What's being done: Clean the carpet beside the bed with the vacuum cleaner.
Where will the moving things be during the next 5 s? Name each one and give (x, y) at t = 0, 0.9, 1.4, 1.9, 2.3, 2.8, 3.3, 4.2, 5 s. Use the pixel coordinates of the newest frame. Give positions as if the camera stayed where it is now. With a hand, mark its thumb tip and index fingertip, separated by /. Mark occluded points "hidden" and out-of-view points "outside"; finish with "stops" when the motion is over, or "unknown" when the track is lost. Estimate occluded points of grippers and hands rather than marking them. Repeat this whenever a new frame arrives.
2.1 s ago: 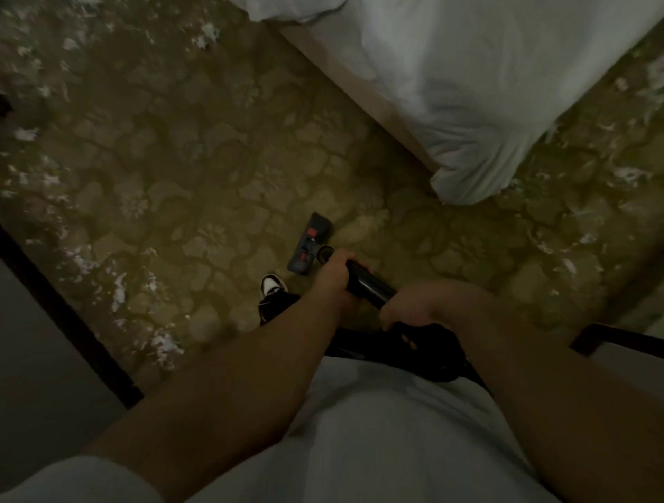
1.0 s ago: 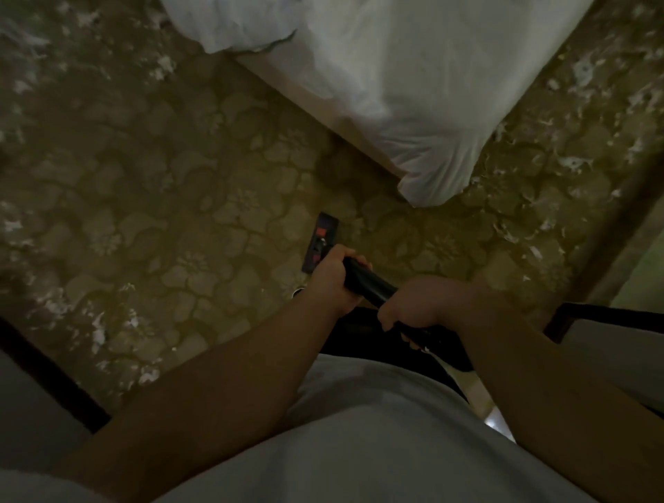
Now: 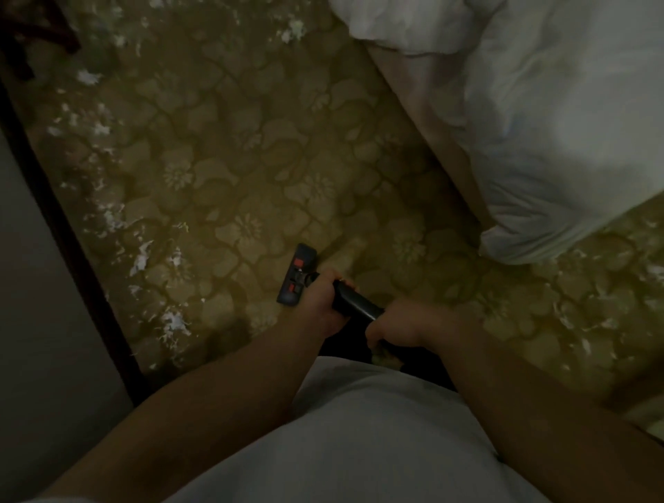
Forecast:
black vacuum cleaner wand with floor head: (347, 299) outside outside outside outside outside outside outside outside
left hand: (346, 279)/(342, 283) outside outside outside outside outside outside outside outside
right hand: (368, 342)/(381, 334) outside outside outside outside outside outside outside outside

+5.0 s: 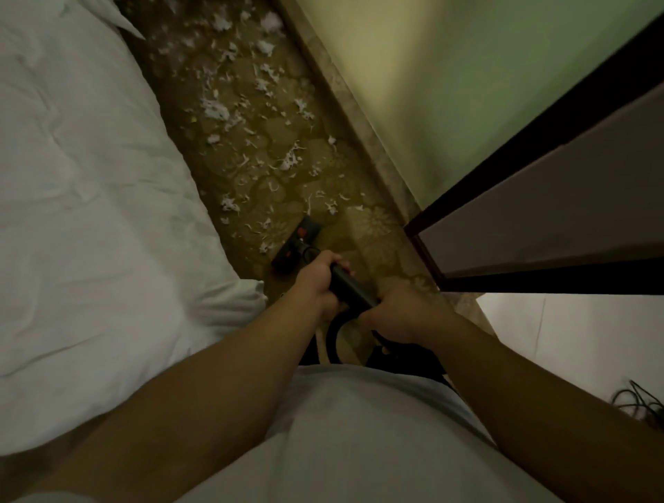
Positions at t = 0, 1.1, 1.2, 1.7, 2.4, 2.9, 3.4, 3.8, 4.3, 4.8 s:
black vacuum cleaner wand with floor head: (342, 282) (231, 212) (250, 206) (393, 184) (376, 117) (253, 33) outside (167, 21) (246, 88) (376, 148)
left hand: (345, 260)/(343, 265) (243, 197)/(241, 199) (260, 192)/(256, 192) (397, 172)/(396, 172) (381, 107)/(380, 105) (266, 29)/(261, 27) outside (178, 17)/(175, 18) (255, 80)/(251, 79) (388, 140)/(386, 141)
right hand: (357, 323)/(372, 322) (238, 246)/(251, 248) (254, 240)/(269, 239) (402, 225)/(408, 234) (379, 141)/(392, 155) (250, 49)/(264, 62) (163, 13)/(181, 29) (174, 38)/(189, 50) (248, 107)/(266, 116) (369, 174)/(374, 191)

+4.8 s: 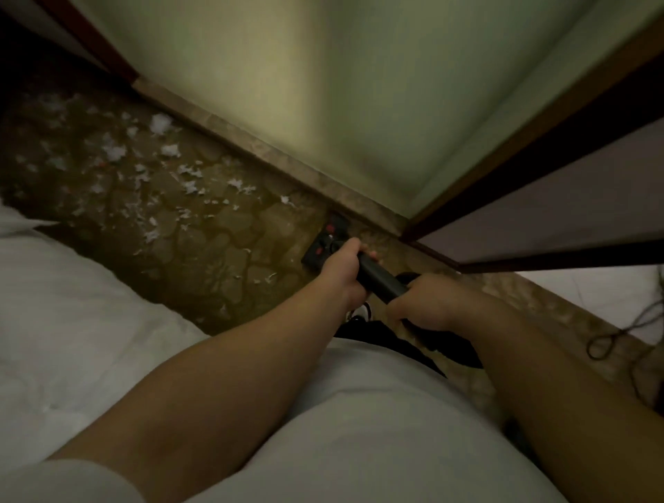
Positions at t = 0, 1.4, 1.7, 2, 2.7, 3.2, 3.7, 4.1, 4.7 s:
black vacuum cleaner wand with floor head: (369, 273) (77, 144) (41, 104) (13, 49) outside outside outside outside (89, 134)
left hand: (370, 247)/(370, 252) (91, 129)/(81, 132) (53, 92)/(41, 92) (18, 37)/(20, 41) outside outside outside outside (121, 130)/(122, 133)
right hand: (388, 321)/(399, 326) (72, 169)/(100, 173) (41, 123)/(61, 129) (16, 65)/(35, 70) outside outside outside outside (38, 156)/(57, 173)

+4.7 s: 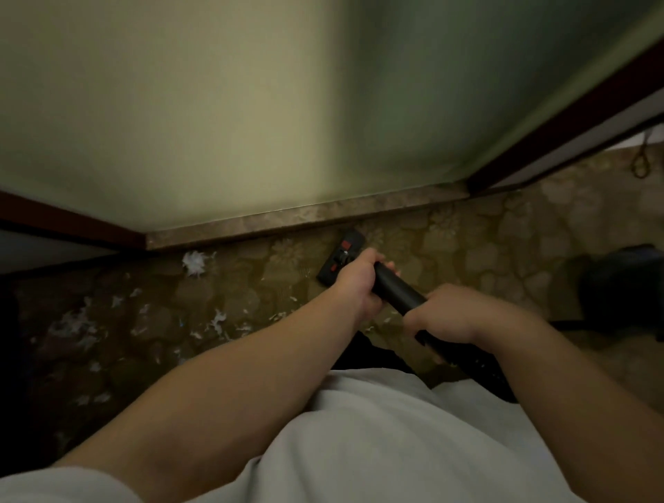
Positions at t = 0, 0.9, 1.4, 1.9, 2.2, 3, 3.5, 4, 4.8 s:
black vacuum cleaner wand with floor head: (386, 282) (154, 318) outside outside outside (197, 318) (277, 321) (112, 422) outside
left hand: (389, 260)/(391, 261) (159, 293)/(153, 298) outside outside outside (206, 290)/(206, 292) (278, 293)/(279, 295) (118, 387)/(112, 396) outside
right hand: (408, 329)/(416, 331) (174, 354)/(195, 345) (21, 405)/(45, 394) outside/(3, 419) outside/(27, 422) (201, 371)/(219, 363) (305, 364)/(317, 359) (131, 456)/(154, 440) outside

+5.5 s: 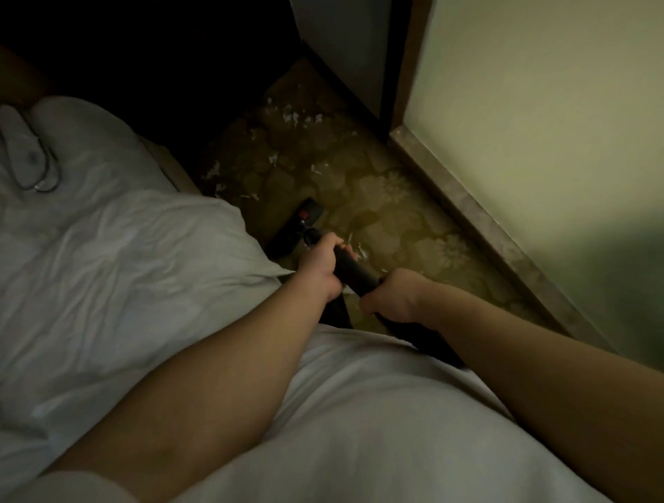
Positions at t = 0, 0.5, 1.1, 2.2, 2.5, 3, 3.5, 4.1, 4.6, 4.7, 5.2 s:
black vacuum cleaner wand with floor head: (347, 268) (487, 355) (414, 307) (172, 175) (193, 150) (343, 125) (401, 121) (261, 46) (230, 29) (232, 25) (287, 40)
left hand: (345, 245)/(342, 250) (483, 323)/(481, 327) (418, 280)/(413, 282) (176, 159)/(171, 161) (200, 136)/(193, 138) (345, 107)/(344, 111) (405, 101)/(404, 106) (270, 34)/(267, 31) (242, 20)/(239, 18) (244, 15)/(241, 14) (299, 31)/(295, 29)
right hand: (362, 309)/(375, 308) (518, 420)/(526, 424) (432, 359)/(440, 357) (188, 203)/(195, 200) (205, 180)/(218, 181) (355, 158)/(368, 167) (415, 155)/(423, 169) (264, 76)/(273, 85) (232, 54)/(239, 60) (233, 50)/(239, 54) (281, 67)/(289, 77)

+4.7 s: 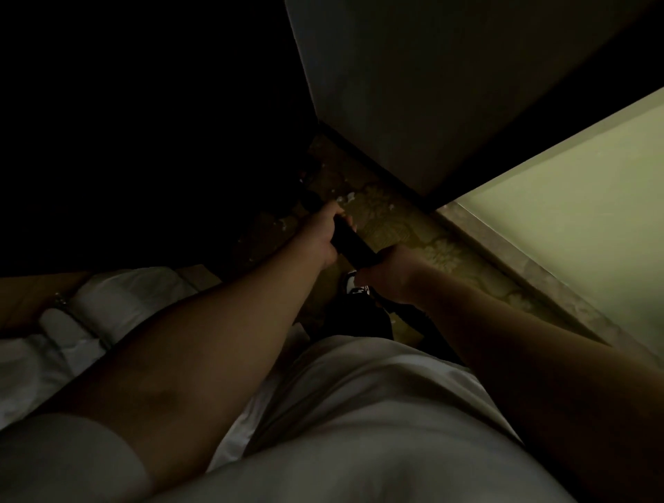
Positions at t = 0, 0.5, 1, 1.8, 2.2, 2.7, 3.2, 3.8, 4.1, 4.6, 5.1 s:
black vacuum cleaner wand with floor head: (343, 238) (421, 257) (564, 336) (413, 313) (295, 279) (284, 287) (284, 307) (443, 358) (527, 400) outside outside
left hand: (345, 212)/(346, 218) (421, 230)/(421, 236) (561, 306)/(557, 307) (406, 281)/(408, 288) (293, 254)/(294, 258) (280, 265)/(281, 269) (279, 288)/(280, 293) (429, 332)/(435, 341) (512, 370)/(517, 379) (551, 475)/(559, 493) outside
right hand: (358, 275)/(369, 282) (434, 306)/(442, 310) (596, 398)/(600, 401) (438, 360)/(447, 363) (312, 321)/(325, 319) (305, 327)/(318, 314) (312, 340)/(327, 327) (484, 397)/(489, 388) (572, 450)/(581, 446) outside outside

